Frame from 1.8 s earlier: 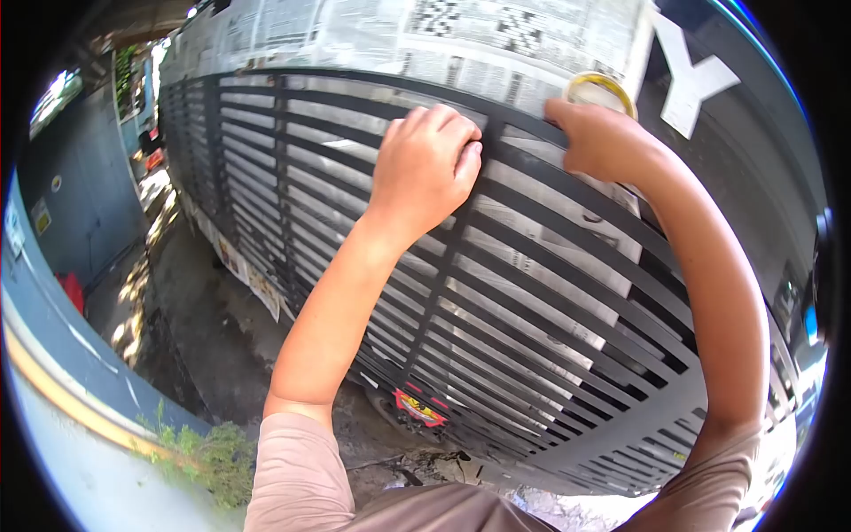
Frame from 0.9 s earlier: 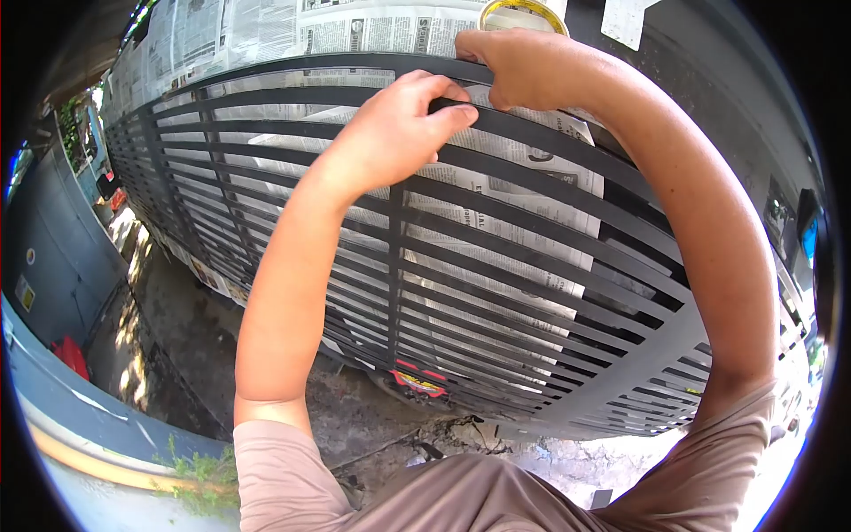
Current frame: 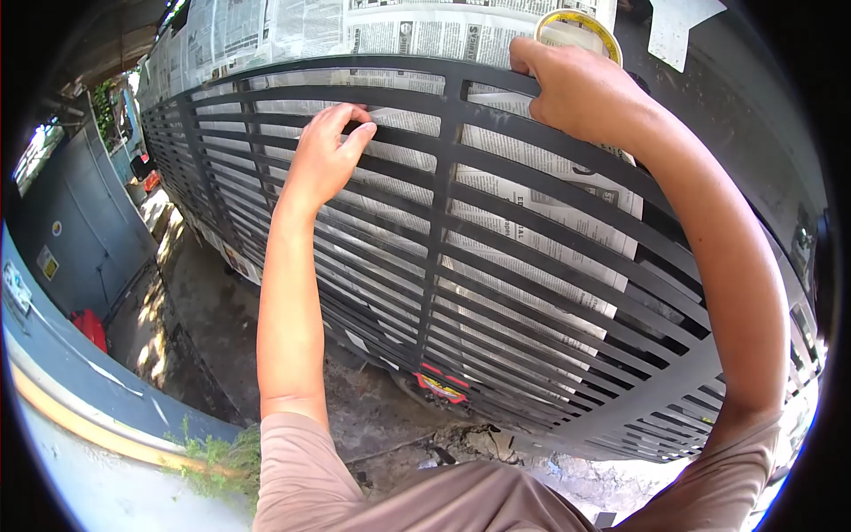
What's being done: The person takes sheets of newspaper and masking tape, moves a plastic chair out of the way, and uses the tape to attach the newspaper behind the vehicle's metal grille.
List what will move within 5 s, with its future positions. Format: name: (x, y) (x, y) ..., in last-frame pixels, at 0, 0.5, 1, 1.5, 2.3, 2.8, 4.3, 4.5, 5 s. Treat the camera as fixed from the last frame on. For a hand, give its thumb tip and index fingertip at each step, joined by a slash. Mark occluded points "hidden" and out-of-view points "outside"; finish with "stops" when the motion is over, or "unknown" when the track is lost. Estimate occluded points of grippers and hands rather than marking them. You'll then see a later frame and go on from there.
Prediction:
roll of masking tape: (577, 45) (593, 46) (660, 318) (626, 304) (632, 307) (632, 308) (636, 311) stops
newspaper sheet: (468, 239) (462, 241) (473, 230) (488, 222) (450, 266) (444, 266) (453, 248) stops
left hand: (367, 125)/(363, 123) (358, 120)/(372, 119) (366, 115)/(384, 117) (369, 117)/(385, 118) (309, 207)/(292, 196) (314, 171)/(316, 161) (310, 155)/(296, 162) (308, 153)/(299, 160) (313, 154)/(307, 158)
right hand: (554, 101)/(530, 69) (549, 106)/(539, 75) (678, 292)/(678, 241) (643, 255)/(637, 202) (654, 264)/(657, 207) (654, 265)/(655, 207) (663, 277)/(662, 213) (665, 279)/(658, 217) (663, 263)/(658, 215)

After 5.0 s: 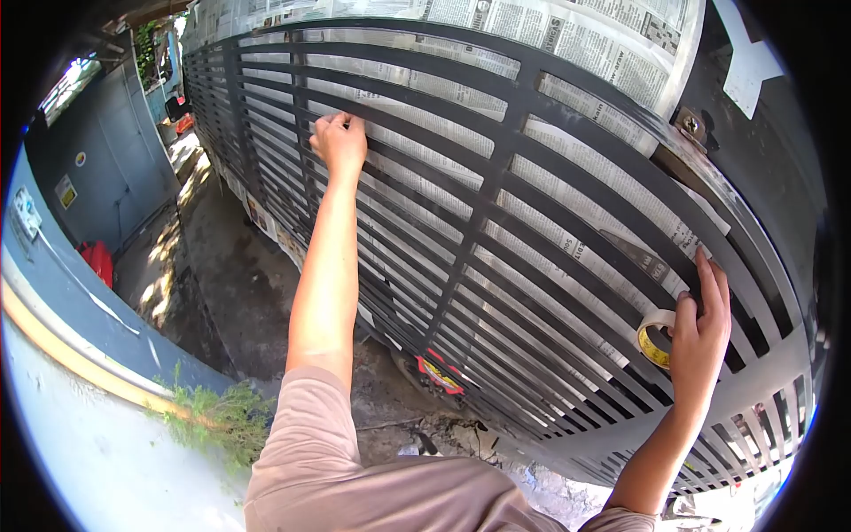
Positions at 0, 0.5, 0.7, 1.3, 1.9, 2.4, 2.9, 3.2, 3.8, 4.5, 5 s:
newspaper sheet: (488, 237) (488, 245) (492, 245) (498, 246) (491, 243) (488, 255) (480, 261) (469, 269) (485, 261) (493, 260) (495, 269)
left hand: (358, 116)/(351, 119) (384, 106)/(368, 111) (391, 102)/(378, 105) (386, 105)/(365, 95) (365, 96)/(358, 96) (332, 140)/(330, 136) (322, 214)/(324, 213) (409, 365)/(419, 367) (429, 350)/(429, 348) (376, 320)/(386, 314) (379, 310)/(386, 309)
right hand: (696, 300)/(700, 251) (691, 297)/(697, 251) (692, 295)/(699, 250) (694, 297)/(701, 252) (693, 296)/(702, 251) (689, 296)/(699, 248) (686, 294)/(699, 248) (685, 292)/(703, 250) (689, 296)/(705, 253) (706, 299)/(713, 264) (704, 297)/(717, 266)

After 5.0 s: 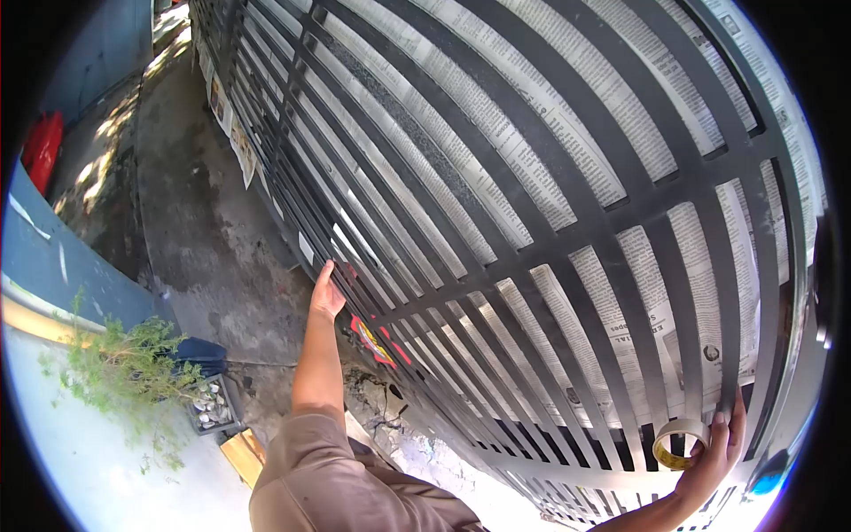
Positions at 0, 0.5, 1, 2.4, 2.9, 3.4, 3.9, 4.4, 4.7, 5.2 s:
roll of masking tape: (681, 444) (678, 441) (677, 440) (684, 440) (682, 436) (684, 440) (709, 448) (761, 438) (787, 429) hidden
newspaper sheet: (521, 282) (525, 281) (529, 263) (597, 269) (590, 282) (595, 281) (535, 239) (590, 274) (584, 293) (528, 247)
left hand: (331, 261)/(340, 261) (334, 262)/(332, 252) (350, 173)/(327, 149) (403, 34)/(444, 19) (454, 23)/(440, 19) (518, 86)/(451, 18) (524, 83)/(451, 16) (518, 81)/(448, 14) (513, 79)/(452, 13) (527, 72)/(465, 6)
right hand: (723, 417)/(737, 389) (721, 416)/(738, 384) (715, 416)/(737, 381) (717, 418)/(740, 374) (715, 416)/(739, 374) (718, 418)/(737, 377) (724, 426)/(760, 379) (711, 347)/(736, 316) (727, 360)/(753, 341) unknown

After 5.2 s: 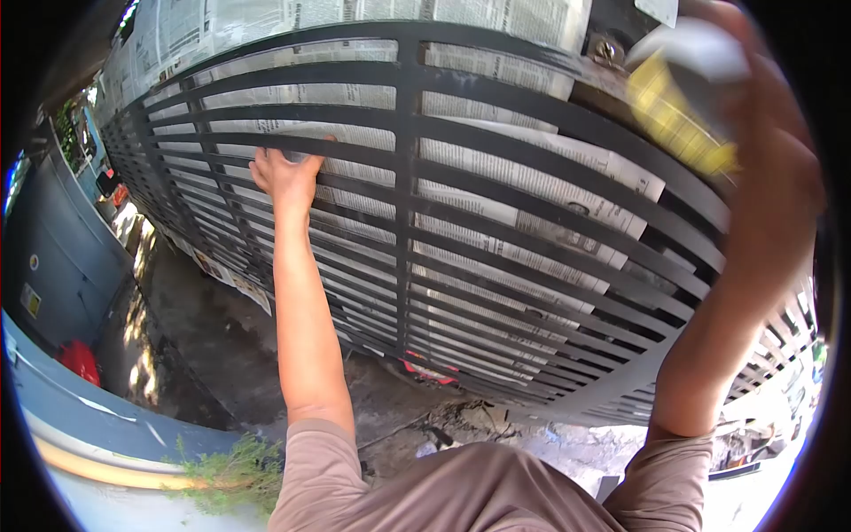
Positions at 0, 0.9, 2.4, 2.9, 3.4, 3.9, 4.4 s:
roll of masking tape: (689, 96) (535, 74) (544, 66) (546, 68) (550, 67) (603, 86) (610, 92)
right hand: (610, 107)/(601, 72) (538, 145)/(534, 120) (533, 143)/(537, 128) (538, 145)/(541, 130) (542, 143)/(539, 130) (565, 151)/(570, 140) (572, 158)/(570, 139)

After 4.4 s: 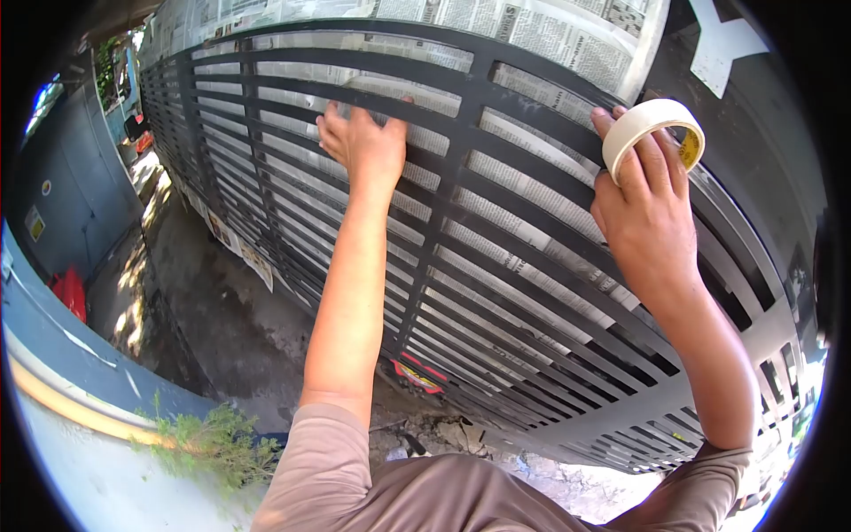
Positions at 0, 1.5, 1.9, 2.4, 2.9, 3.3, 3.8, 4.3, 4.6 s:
roll of masking tape: (653, 142) (666, 144) (635, 317) hidden hidden hidden (707, 336) (759, 298) (772, 304)
newspaper sheet: (452, 226) (432, 250) (460, 216) (479, 224) (475, 240) (482, 239) (451, 225) (454, 221) (455, 218)
left hand: (407, 107)/(364, 104) (424, 131)/(379, 111) (427, 130)/(371, 90) (423, 123)/(368, 88) (418, 118)/(368, 88) (421, 120)/(367, 88) (425, 122)/(369, 88) unknown
right hand: (608, 195)/(610, 177) (618, 192)/(624, 188) (591, 363)/(588, 312) (620, 268)/(627, 216) (653, 271)/(663, 234) (672, 295)/(686, 251) (734, 304)/(733, 289) (715, 291)/(719, 270) (726, 283)/(731, 251)

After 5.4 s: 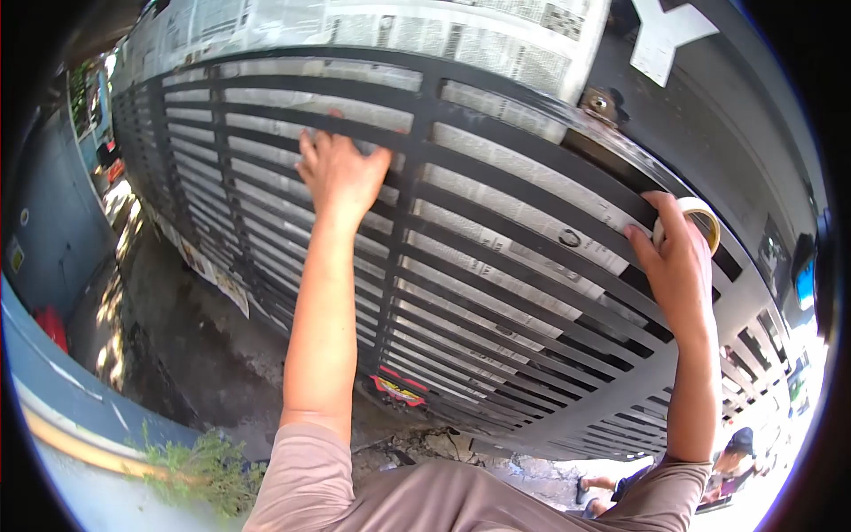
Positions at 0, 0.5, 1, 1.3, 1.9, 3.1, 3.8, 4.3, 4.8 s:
newspaper sheet: (419, 233) (416, 240) (413, 244) (415, 245) (400, 237) (410, 232) (416, 221) stops
left hand: (395, 139)/(330, 114) (325, 143)/(319, 135) (328, 108)/(296, 103) (344, 108)/(303, 98) (313, 105)/(301, 106) (324, 82)/(308, 95) (324, 98)/(314, 94) (305, 99)/(310, 97) (294, 65)/(283, 60)
right hand: (635, 230)/(649, 199) (642, 228)/(647, 196) (643, 229)/(648, 197) (643, 229)/(649, 197) (651, 228)/(656, 209) (665, 229)/(669, 214) (661, 226)/(666, 211) (662, 228)/(667, 209) (663, 228)/(668, 217)

